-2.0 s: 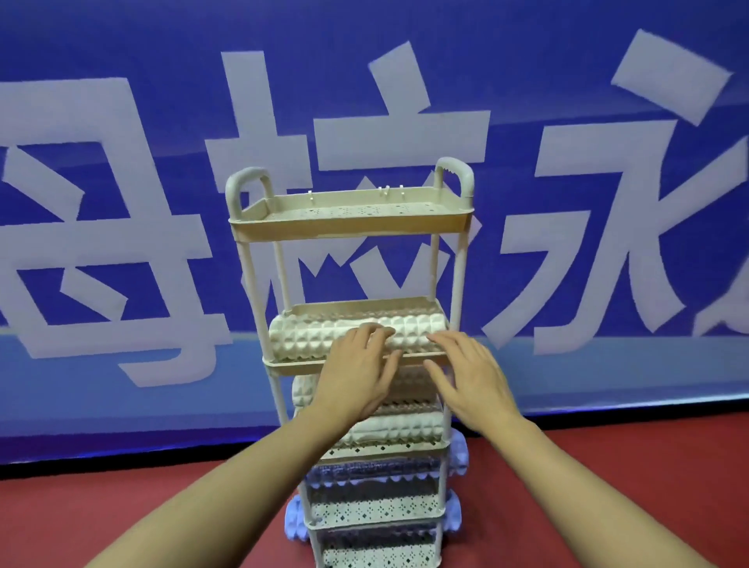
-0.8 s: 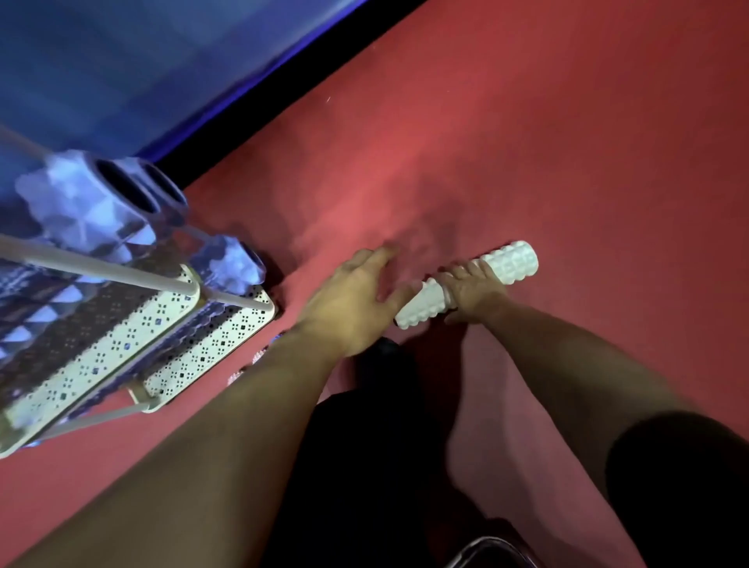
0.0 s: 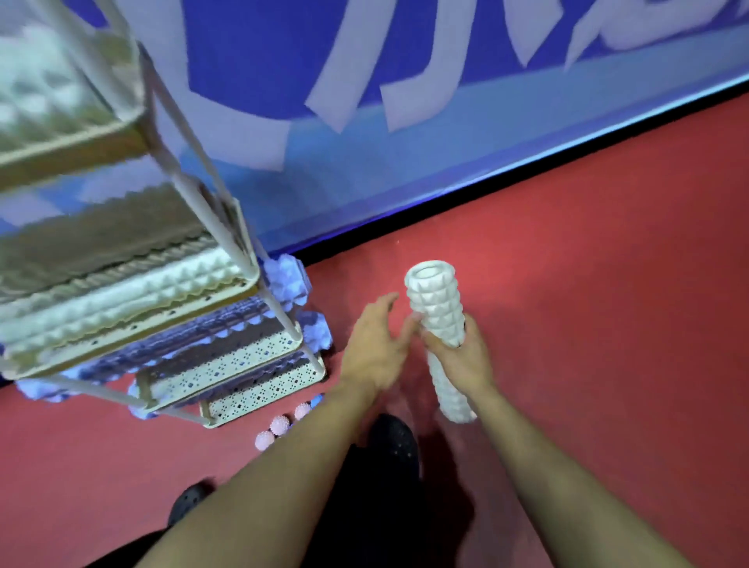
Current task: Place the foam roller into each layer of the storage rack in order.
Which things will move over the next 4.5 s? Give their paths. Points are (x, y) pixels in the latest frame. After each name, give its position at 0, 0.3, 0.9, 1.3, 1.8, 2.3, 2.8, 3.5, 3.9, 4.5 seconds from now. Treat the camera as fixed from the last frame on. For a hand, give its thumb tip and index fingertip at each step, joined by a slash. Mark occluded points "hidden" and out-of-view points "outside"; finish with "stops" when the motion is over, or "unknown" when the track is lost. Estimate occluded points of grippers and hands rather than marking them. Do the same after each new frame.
white textured foam roller: (444, 340) (326, 311) outside outside outside outside outside outside outside outside
left hand: (418, 314)/(397, 294) (261, 275)/(245, 255) outside outside unknown
right hand: (421, 331)/(435, 325) (285, 294)/(314, 274) outside outside outside outside outside outside outside outside

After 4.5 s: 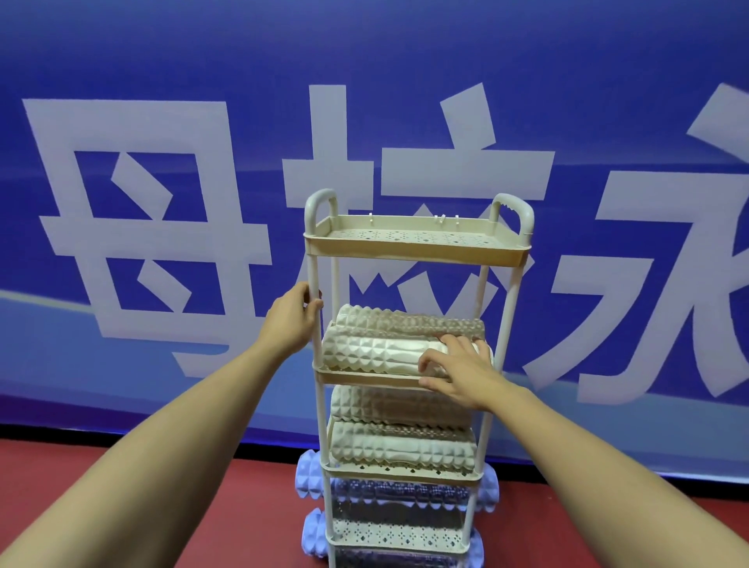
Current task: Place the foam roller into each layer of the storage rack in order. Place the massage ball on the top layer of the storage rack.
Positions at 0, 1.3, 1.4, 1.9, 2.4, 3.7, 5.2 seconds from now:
left hand: (319, 298)/(317, 301) outside outside outside outside outside outside
right hand: (419, 377)/(422, 369) outside outside outside outside outside outside

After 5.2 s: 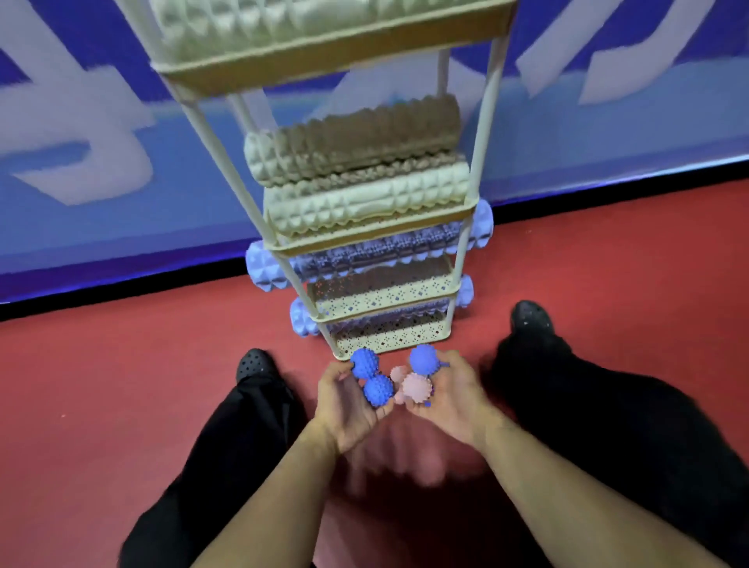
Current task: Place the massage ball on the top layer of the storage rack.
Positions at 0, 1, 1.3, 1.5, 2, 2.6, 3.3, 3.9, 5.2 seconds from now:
blue spiky massage ball: (378, 390) hidden hidden hidden hidden outside stops
blue spiky massage ball: (364, 362) hidden hidden hidden outside outside stops
pink spiky massage ball: (417, 386) hidden hidden hidden hidden outside stops
blue spiky massage ball: (425, 360) hidden hidden outside outside outside stops
pink spiky massage ball: (399, 394) (399, 394) (399, 394) (399, 394) (399, 394) (399, 394) (399, 394) (399, 394) (397, 413)

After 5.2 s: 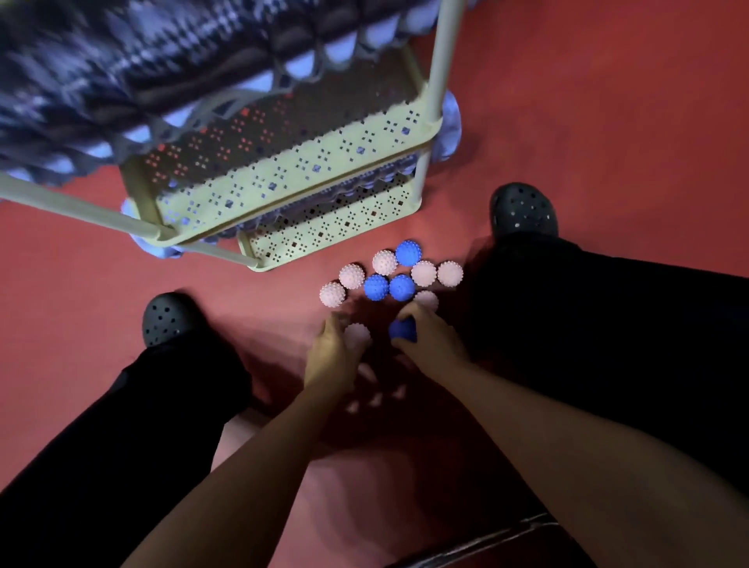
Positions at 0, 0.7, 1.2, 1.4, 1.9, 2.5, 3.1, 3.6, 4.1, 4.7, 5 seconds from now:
pink spiky massage ball: (332, 294) (332, 294) (332, 294) (332, 294) (332, 294) (332, 294) (332, 294) (332, 294) (347, 330) (326, 335) (199, 353)
pink spiky massage ball: (426, 301) (426, 301) (426, 301) (426, 301) (426, 301) (426, 301) (426, 301) (426, 301) (425, 303) (411, 328) (386, 311)

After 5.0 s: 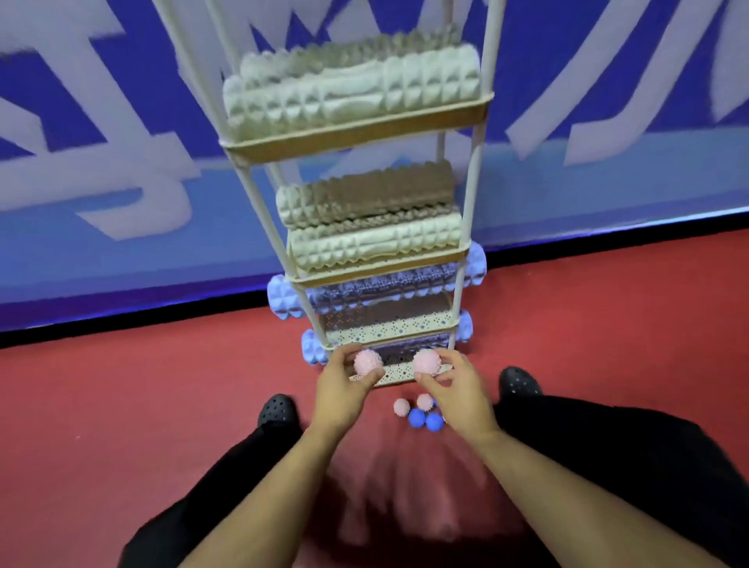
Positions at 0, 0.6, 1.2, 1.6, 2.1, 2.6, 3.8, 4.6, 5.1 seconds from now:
pink spiky massage ball: (367, 363) outside outside outside outside outside stops
pink spiky massage ball: (427, 362) outside outside outside outside outside stops
pink spiky massage ball: (401, 406) (401, 406) (401, 406) (401, 406) (401, 406) (401, 406) (401, 406) (388, 417) hidden
pink spiky massage ball: (468, 418) (468, 418) (468, 418) (468, 418) (468, 418) (468, 418) (468, 418) (469, 431) (458, 443)
left hand: (382, 373)/(364, 351) outside outside outside outside outside (411, 417)/(408, 401) (388, 414)/(393, 405) (416, 430)/(409, 406)
right hand: (417, 378)/(428, 358) outside outside outside outside outside (449, 437)/(460, 410) (467, 429)/(471, 409) (445, 413)/(453, 409)

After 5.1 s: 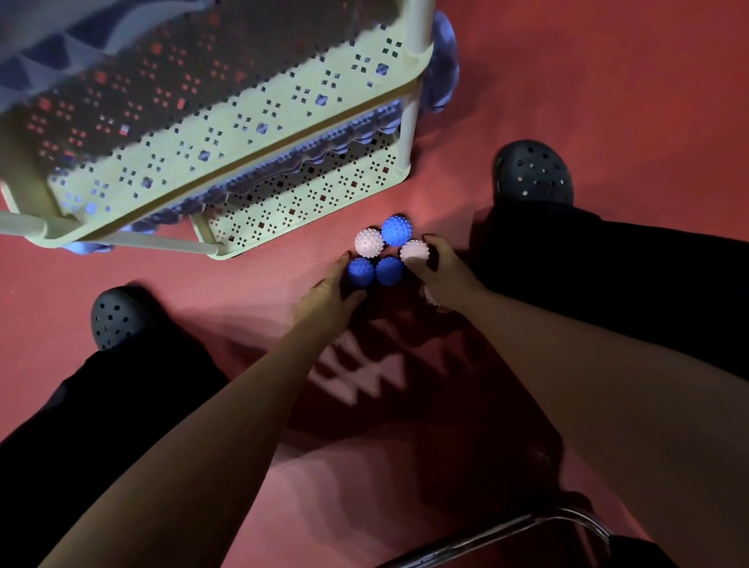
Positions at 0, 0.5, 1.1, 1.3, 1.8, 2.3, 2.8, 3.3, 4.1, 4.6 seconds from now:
blue spiky massage ball: (360, 272) (349, 290) hidden hidden hidden hidden hidden hidden hidden hidden
pink spiky massage ball: (432, 294) (439, 309) hidden hidden hidden hidden hidden hidden hidden hidden
pink spiky massage ball: (414, 253) (431, 274) hidden hidden hidden hidden hidden hidden hidden hidden
left hand: (363, 292)/(346, 253) (357, 302)/(339, 298) unknown
right hand: (408, 255)/(419, 240) (432, 265)/(419, 286) unknown

